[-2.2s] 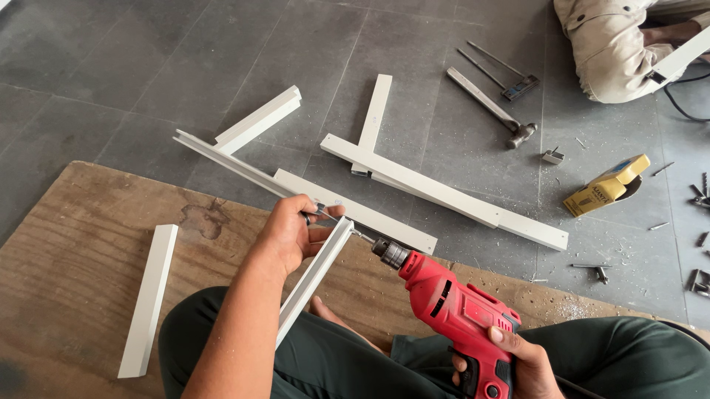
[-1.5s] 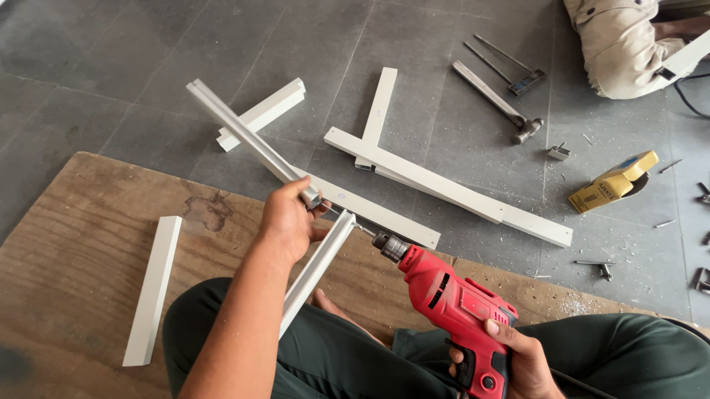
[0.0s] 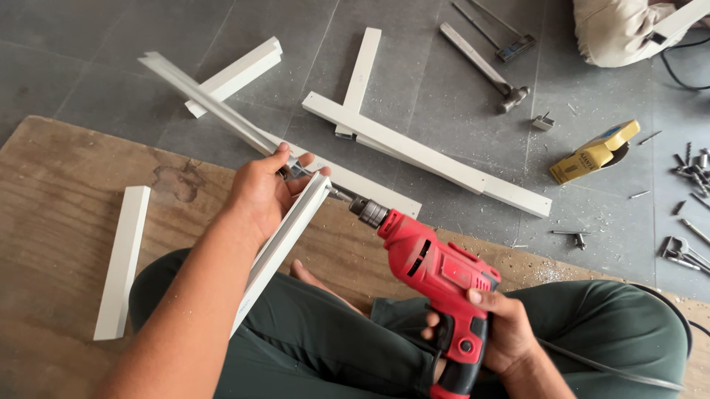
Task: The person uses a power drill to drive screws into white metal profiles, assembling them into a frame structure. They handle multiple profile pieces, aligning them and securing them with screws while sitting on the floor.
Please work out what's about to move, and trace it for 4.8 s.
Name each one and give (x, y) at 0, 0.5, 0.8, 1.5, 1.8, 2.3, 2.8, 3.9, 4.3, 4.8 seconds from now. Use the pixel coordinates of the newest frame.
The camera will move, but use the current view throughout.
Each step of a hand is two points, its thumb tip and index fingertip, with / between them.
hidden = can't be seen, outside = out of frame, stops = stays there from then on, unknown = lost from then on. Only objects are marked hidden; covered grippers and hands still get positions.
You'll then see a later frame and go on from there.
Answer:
long white metal profile: (216, 111) (211, 113) (211, 116) (223, 127) (226, 127) (228, 132) (231, 138) (236, 143) (237, 144) (227, 137)
white metal profile with screw: (281, 249) (283, 256) (283, 255) (279, 262) (280, 261) (285, 262) (287, 264) (284, 267) (285, 265) (294, 255)
left hand: (284, 143)/(308, 157) (287, 154)/(311, 164) (288, 157)/(308, 164) (295, 162)/(300, 167) (302, 164)/(311, 170) (304, 169)/(323, 175) (308, 173)/(326, 180) (312, 176)/(335, 189) (314, 176)/(333, 186) (315, 176)/(332, 179)
right hand: (474, 292)/(431, 288) (482, 287)/(442, 284) (472, 296)/(437, 285) (469, 297)/(439, 279) (471, 295)/(440, 280) (475, 297)/(441, 278) (473, 296)/(445, 268) (470, 295)/(445, 259) (470, 296)/(447, 266) (481, 292)/(449, 272)

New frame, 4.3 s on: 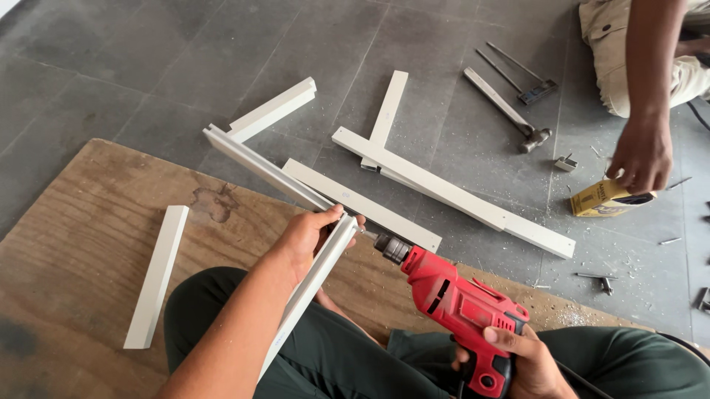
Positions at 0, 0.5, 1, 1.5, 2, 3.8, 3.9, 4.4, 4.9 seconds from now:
red power drill: (461, 308) (469, 305) (484, 311) (488, 322) (489, 328) hidden (395, 227) (355, 265) (343, 278)
long white metal profile: (274, 173) (267, 166) (230, 139) (217, 148) (189, 145) outside outside (194, 68) (164, 70)
white metal profile with screw: (308, 288) (318, 278) (327, 285) (323, 298) (327, 304) (279, 147) (292, 171) (277, 227) (267, 229)
left hand: (341, 205)/(358, 216) (343, 205)/(358, 209) (347, 216)/(344, 200) (346, 227)/(344, 209) (348, 244)/(346, 211) (270, 2)/(303, 18) (293, 33)/(302, 54) (273, 130)/(281, 140) (256, 132)/(267, 146)
right hand: (489, 332)/(466, 301) (501, 329)/(468, 307) (536, 346)/(486, 308) (528, 353)/(481, 313) (523, 352)/(477, 310) unknown

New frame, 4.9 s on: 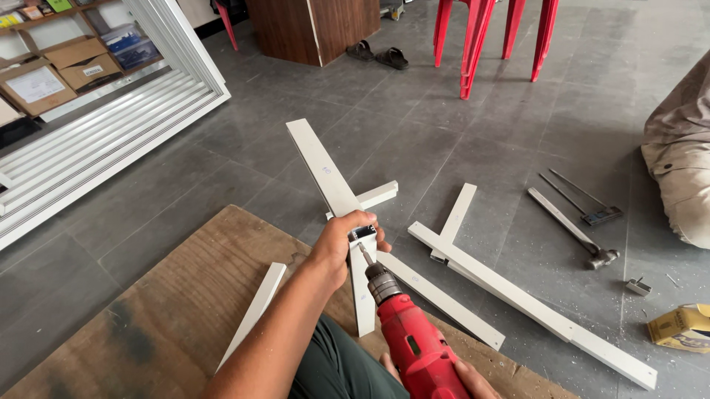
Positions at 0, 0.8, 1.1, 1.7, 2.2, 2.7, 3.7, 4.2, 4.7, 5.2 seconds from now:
red power drill: (414, 344) (456, 360) (470, 356) (468, 370) (439, 370) stops
long white metal profile: (326, 172) (340, 176) (331, 168) (219, 182) (262, 229) (318, 247) (349, 290) (352, 301) (356, 287) (356, 289)
white metal profile with screw: (364, 286) (372, 292) (374, 283) (326, 247) (411, 227) (417, 201) (376, 281) (376, 246) (367, 269) (366, 265)
short white metal profile: (251, 316) (251, 316) (251, 316) (251, 316) (251, 316) (255, 308) (287, 195) (304, 197) (330, 183) (326, 182)
left hand: (371, 216)/(375, 226) (361, 203)/(386, 228) (351, 195)/(376, 211) (228, 231)/(255, 219) (277, 279)/(301, 275) (272, 312)/(233, 298) (289, 186)/(304, 183) (333, 192)/(342, 190) (329, 182)/(348, 182) (324, 178)/(339, 178)
right hand: (455, 347)/(429, 331) (480, 358)/(484, 335) (469, 371)/(462, 335) (469, 394)/(449, 369) (445, 235)/(428, 225) (388, 244)/(407, 210) (354, 259)/(377, 219) (346, 244)/(389, 192) (616, 279)/(612, 273) outside

